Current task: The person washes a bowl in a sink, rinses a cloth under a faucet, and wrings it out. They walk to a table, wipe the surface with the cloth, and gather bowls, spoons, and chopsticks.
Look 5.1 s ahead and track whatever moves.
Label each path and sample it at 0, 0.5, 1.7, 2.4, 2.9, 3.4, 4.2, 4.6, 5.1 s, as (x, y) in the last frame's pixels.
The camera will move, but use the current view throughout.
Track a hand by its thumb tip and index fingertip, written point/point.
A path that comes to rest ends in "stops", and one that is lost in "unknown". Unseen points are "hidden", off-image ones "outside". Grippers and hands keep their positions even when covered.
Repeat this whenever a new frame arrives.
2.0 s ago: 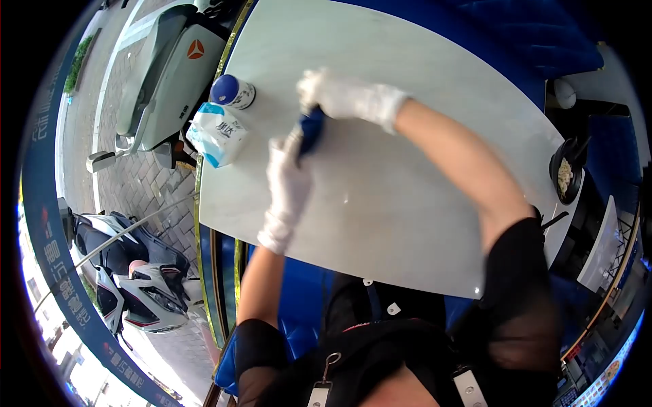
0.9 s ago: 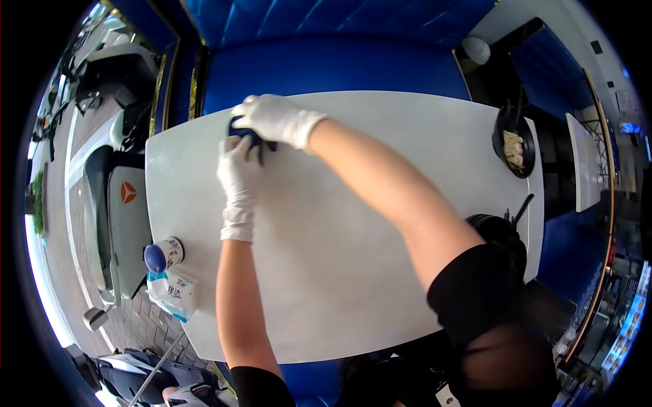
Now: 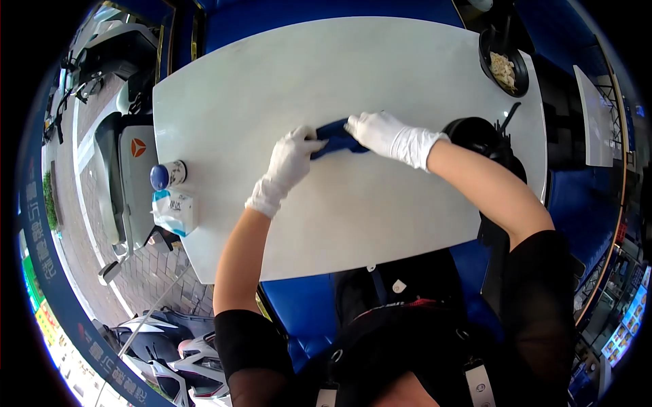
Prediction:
blue cloth: (336, 137) (406, 191) (427, 206) stops
bundle of black chopsticks: hidden (497, 181) (500, 167) (553, 174) (547, 87) (527, 74) (538, 97) (545, 106) (564, 124)
large black bowl: hidden (508, 194) (513, 197) (504, 193) (553, 142) (557, 69) (539, 72) (571, 86) (556, 130)
black bowl of leftover noodles: (503, 64) (503, 64) (503, 64) (503, 64) (503, 64) (513, 71) (516, 87) stops
left hand: (314, 149)/(327, 145) (405, 231)/(408, 223) (476, 202)/(468, 199) (481, 212)/(479, 200) (540, 170)/(536, 158) (547, 87)/(539, 77) (532, 76)/(521, 58) (560, 100)/(570, 74) (556, 163)/(551, 153)
right hand: (358, 132)/(355, 125) (407, 210)/(405, 202) (487, 198)/(517, 182) (549, 185)/(547, 184) (544, 85)/(541, 89) (529, 78)/(527, 85) (537, 98)/(536, 103) (545, 104)/(540, 104) (562, 120)/(560, 122)

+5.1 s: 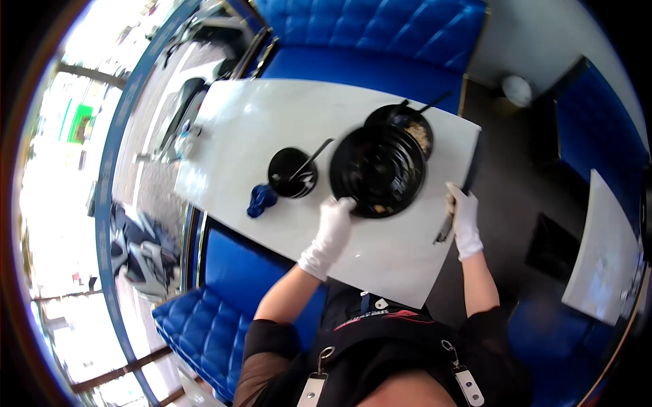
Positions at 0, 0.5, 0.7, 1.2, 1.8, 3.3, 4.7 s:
bundle of black chopsticks: (461, 193) (408, 184) (406, 190) (454, 218) (477, 235) (278, 188) (270, 234)
large black bowl: (377, 171) (379, 226) stops
small black bowl with spoons: (292, 172) (292, 172) (290, 172) (339, 210) (382, 229) stops
left hand: (352, 201)/(357, 193) (329, 227)/(325, 225) (286, 191)/(287, 188) (320, 223)/(324, 205) (335, 221)/(332, 212) (273, 169)/(278, 179) (275, 220)/(286, 225)
right hand: (450, 184)/(451, 189) (391, 190)/(383, 190) (389, 201)/(384, 201) (440, 223)/(436, 222) (461, 236)/(458, 235) (341, 153)/(339, 146) (403, 179)/(405, 170)

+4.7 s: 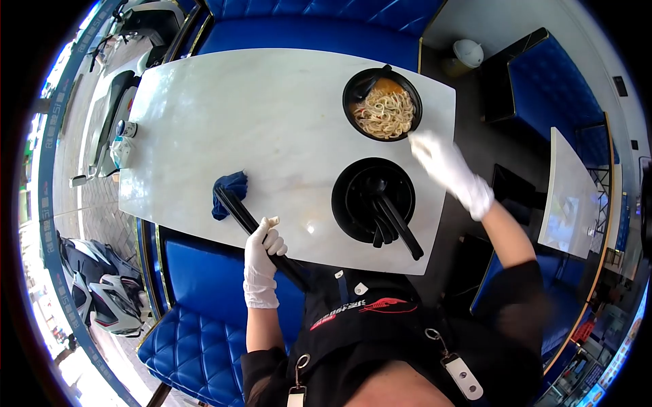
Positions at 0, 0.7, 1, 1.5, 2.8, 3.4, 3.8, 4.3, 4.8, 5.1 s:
blue cloth: (230, 192) (230, 192) (230, 192) (211, 200) (393, 134) (276, 73) (264, 111) (292, 169) (256, 210) (272, 194)
bundle of black chopsticks: (261, 237) (252, 243) (238, 248) (223, 269) (360, 245) (368, 292) (389, 332) (400, 346) (391, 339) (390, 343)
large black bowl: (373, 200) (373, 200) (373, 200) (373, 200) (371, 199) (352, 250) (364, 302) (375, 322) (366, 320) (366, 321)
small black bowl with spoons: (376, 200) (376, 200) (376, 200) (376, 200) (373, 198) (355, 254) (366, 307) (377, 328) (367, 325) (368, 326)
black spoon: (369, 84) (385, 91) (398, 190) hidden hidden hidden hidden hidden hidden hidden
left hand: (263, 218)/(277, 221) (251, 223)/(264, 224) (239, 230)/(249, 229) (224, 254)/(232, 251) (365, 231)/(372, 234) (374, 279)/(379, 278) (386, 320)/(388, 312) (394, 338)/(397, 330) (388, 330)/(388, 324) (388, 334)/(389, 327)
right hand: (415, 149)/(412, 139) (412, 99)/(418, 96) (416, 206)/(422, 210) (233, 210)/(219, 216) (410, 128)/(383, 105) (276, 78)/(268, 71) (268, 116)/(253, 115) (288, 159)/(277, 170) (272, 194)/(265, 210) (275, 180)/(263, 194)

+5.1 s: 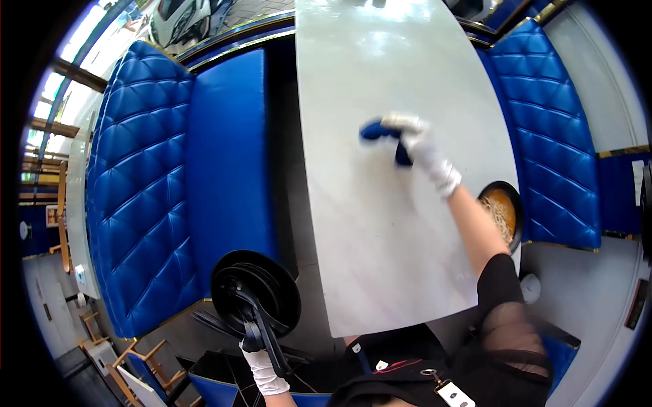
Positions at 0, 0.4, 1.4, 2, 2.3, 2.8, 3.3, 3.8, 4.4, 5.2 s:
blue cloth: (385, 135) (308, 135) (429, 171) (387, 243) (419, 204) (380, 323) (362, 324) (331, 245) (355, 264) (337, 322)
bundle of black chopsticks: (239, 335) (245, 332) (262, 330) (293, 359) (320, 360) (345, 353) (340, 353) stops
large black bowl: (256, 295) (256, 290) (291, 318) (316, 343) (342, 344) (371, 342) (362, 342) (361, 340) (360, 339) (364, 336)
small black bowl with spoons: (250, 299) (251, 295) (288, 321) (315, 346) (342, 348) (371, 345) (363, 345) (362, 344) (360, 343) (365, 340)
left hand: (250, 328)/(259, 326) (255, 323)/(264, 323) (275, 329)/(280, 328) (304, 354)/(307, 354) (333, 358)/(333, 361) (356, 349)/(358, 353) (349, 347)/(351, 352) (350, 348)/(352, 355) (348, 347)/(350, 350) (352, 346)/(353, 346)
right hand: (401, 134)/(386, 124) (325, 142)/(306, 140) (445, 179)/(433, 169) (414, 232)/(399, 225) (431, 213)/(425, 200) (397, 319)/(383, 311) (375, 327)/(363, 327) (343, 251)/(330, 241) (367, 255)/(353, 260) (335, 319)/(322, 317)

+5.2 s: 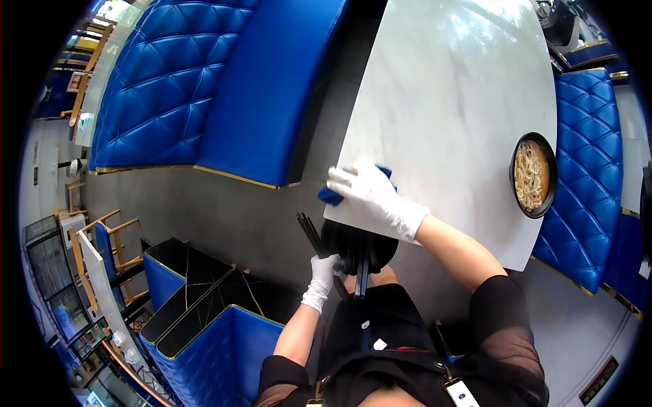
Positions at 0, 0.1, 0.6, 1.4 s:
blue cloth: (348, 188) (350, 147) (447, 86) (437, 242)
bundle of black chopsticks: (322, 252) (322, 253) (322, 256) (344, 254)
large black bowl: (360, 242) (360, 244) (358, 247) (383, 255)
small black bowl with spoons: (359, 247) (359, 248) (357, 252) (381, 259)
left hand: (338, 255)/(338, 256) (338, 255)/(338, 256) (337, 258)/(338, 260) (359, 263)/(359, 265)
right hand: (348, 184)/(335, 174) (352, 165)/(340, 154) (448, 93)/(439, 77) (451, 248)/(452, 235)

